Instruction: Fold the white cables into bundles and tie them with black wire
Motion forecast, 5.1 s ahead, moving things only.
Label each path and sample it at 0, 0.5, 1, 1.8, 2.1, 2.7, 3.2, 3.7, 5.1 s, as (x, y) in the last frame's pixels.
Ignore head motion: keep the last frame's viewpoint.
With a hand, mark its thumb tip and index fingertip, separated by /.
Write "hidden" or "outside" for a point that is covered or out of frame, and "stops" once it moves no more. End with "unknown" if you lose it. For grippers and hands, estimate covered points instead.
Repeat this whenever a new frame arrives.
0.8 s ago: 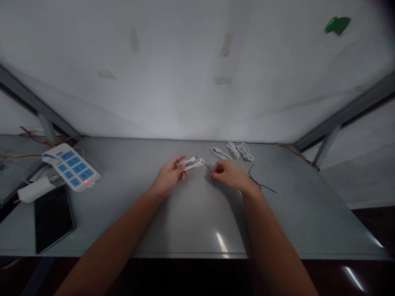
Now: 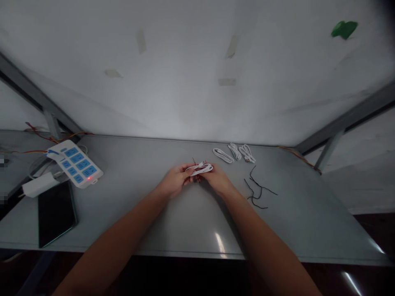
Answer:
folded white cable: (199, 169) (194, 165) (191, 169) (191, 171) (193, 172) (195, 171) (194, 170) (195, 170) (197, 166)
left hand: (198, 168)/(201, 168) (190, 164)/(193, 163) (189, 167)/(191, 166) (192, 174)/(197, 171) (194, 173)/(198, 171) (193, 172)/(195, 169) (191, 174)/(197, 171) (193, 165)/(197, 166) (201, 174)/(196, 174)

